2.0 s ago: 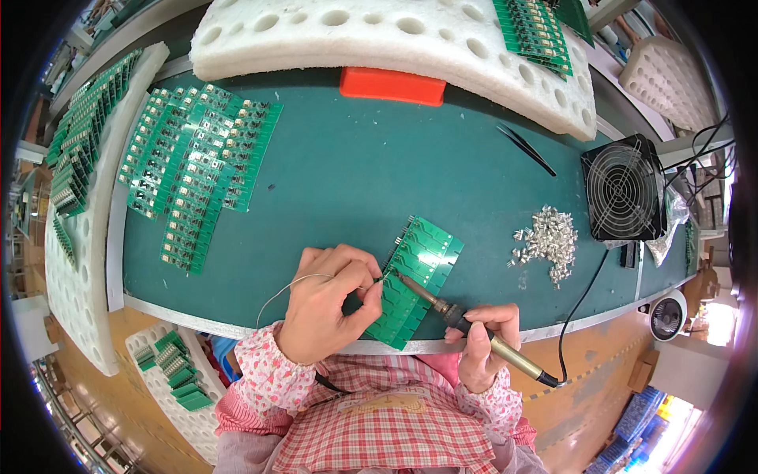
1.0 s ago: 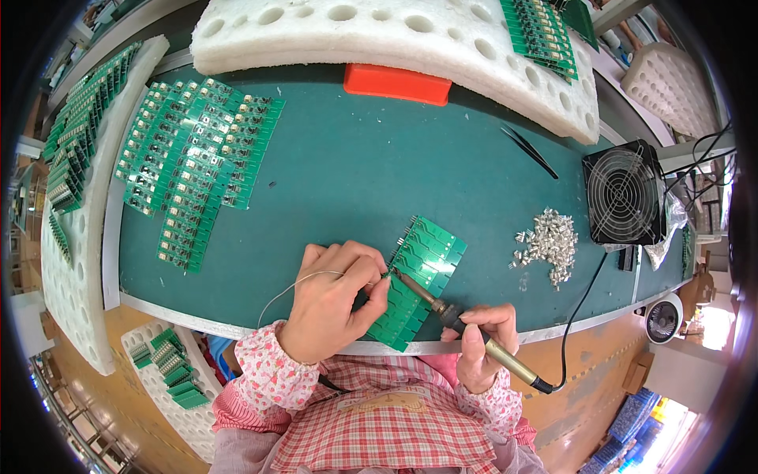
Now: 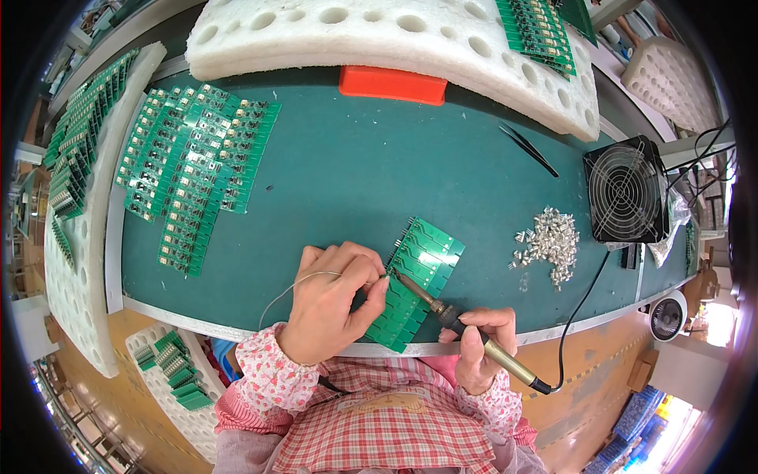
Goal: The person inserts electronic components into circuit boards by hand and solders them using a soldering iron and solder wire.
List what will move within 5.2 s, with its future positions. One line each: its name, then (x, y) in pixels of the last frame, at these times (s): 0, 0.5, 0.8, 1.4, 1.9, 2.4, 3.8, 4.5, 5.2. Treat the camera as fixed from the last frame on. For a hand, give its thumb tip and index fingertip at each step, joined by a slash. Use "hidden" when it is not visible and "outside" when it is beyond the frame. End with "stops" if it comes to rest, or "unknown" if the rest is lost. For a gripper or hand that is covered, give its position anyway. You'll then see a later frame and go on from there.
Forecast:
soldering iron: (467, 331) (466, 330) (465, 330) (463, 330) (584, 339) hidden hidden (549, 368) (504, 344)
solder wire: (303, 277) (304, 277) (305, 276) (302, 274) (279, 263) hidden hidden (434, 375) (292, 298)
left hand: (380, 283)/(370, 287) (378, 284)/(370, 287) (380, 282)/(371, 286) (377, 279)/(367, 283) (345, 261)/(338, 262) (342, 257)/(334, 258) (342, 272)/(330, 276) (468, 378)/(488, 372) (352, 306)/(343, 315)
right hand: (463, 326)/(471, 315) (457, 325)/(466, 316) (458, 326)/(466, 316) (455, 326)/(463, 316) (590, 341)/(592, 325) unknown

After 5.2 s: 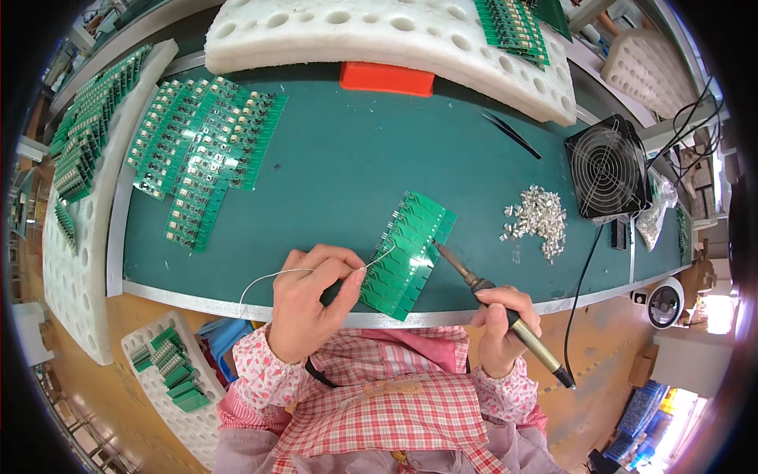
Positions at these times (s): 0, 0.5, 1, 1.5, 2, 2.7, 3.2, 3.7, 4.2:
soldering iron: (503, 308) (486, 293) (475, 293) (464, 305) (464, 306) (470, 305) (463, 304) (464, 305) (490, 301)
solder wire: (296, 270) (289, 265) (292, 264) (296, 266) (297, 266) (298, 263) (298, 263) (295, 264) (318, 275)
left hand: (354, 277)/(345, 286) (359, 274)/(342, 289) (365, 273)/(345, 287) (364, 272)/(346, 286) (366, 272)/(348, 285) (364, 268)/(348, 281) (367, 270)/(350, 285) (372, 277)/(351, 278) (380, 312)/(360, 279)
right hand: (475, 306)/(484, 292) (487, 287)/(488, 281) (471, 288)/(475, 282) (452, 300)/(462, 293) (452, 301)/(461, 294) (462, 300)/(468, 293) (451, 300)/(459, 294) (450, 300)/(458, 292) (491, 297)/(492, 288)

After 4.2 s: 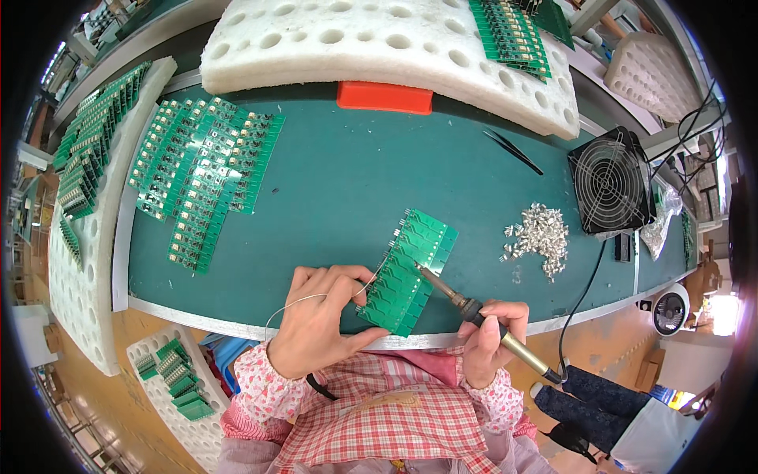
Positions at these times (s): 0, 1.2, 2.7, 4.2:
soldering iron: (488, 322) (465, 328) (465, 326) (475, 328)
solder wire: (317, 296) (306, 284) stops
left hand: (379, 332)/(358, 302) (372, 291)/(352, 306) stops
right hand: (488, 319)/(490, 309) (455, 319)/(463, 311) (454, 322)/(461, 312) (469, 323)/(475, 315)

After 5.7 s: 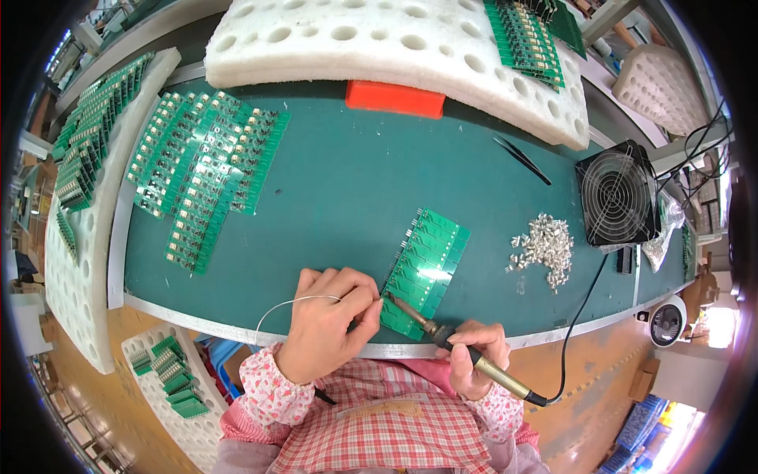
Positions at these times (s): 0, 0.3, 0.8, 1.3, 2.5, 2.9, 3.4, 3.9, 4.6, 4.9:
soldering iron: (462, 348) (463, 348) (463, 349) (467, 344) (467, 331) (470, 311) (452, 299) (455, 269) (462, 282) (464, 271)
solder wire: (306, 297) (307, 296) (308, 297) (308, 294) (267, 302) (275, 306) hidden hidden hidden hidden
left hand: (376, 304)/(365, 311) (374, 307)/(367, 311) (374, 304)/(365, 310) (374, 301)/(365, 309) (340, 293)/(335, 299) (341, 273)/(334, 277) (388, 294)/(393, 283) (406, 298)/(390, 290) (399, 298)/(397, 296) (402, 291)/(397, 289)
right hand: (447, 343)/(460, 335) (447, 343)/(460, 335) (450, 342)/(460, 335) (451, 340)/(463, 332) (465, 331)/(467, 326) (459, 303)/(452, 297) (443, 280)/(436, 273) (445, 261)/(452, 255) (449, 271)/(448, 274) (452, 265)/(457, 259)

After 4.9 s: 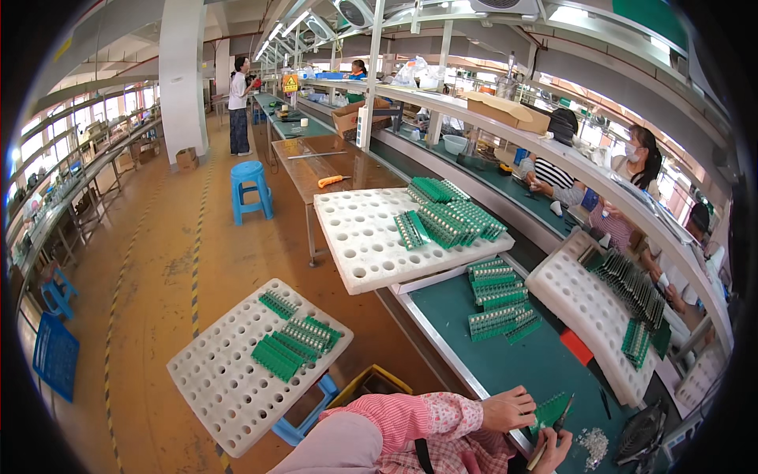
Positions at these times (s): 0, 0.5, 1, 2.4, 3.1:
soldering iron: (550, 438) (549, 437) (552, 440) (552, 443) (564, 448)
left hand: (526, 424)/(527, 420) (525, 427)/(525, 424) (526, 425)/(523, 421) (538, 427)/(541, 422) (516, 411)/(507, 413)

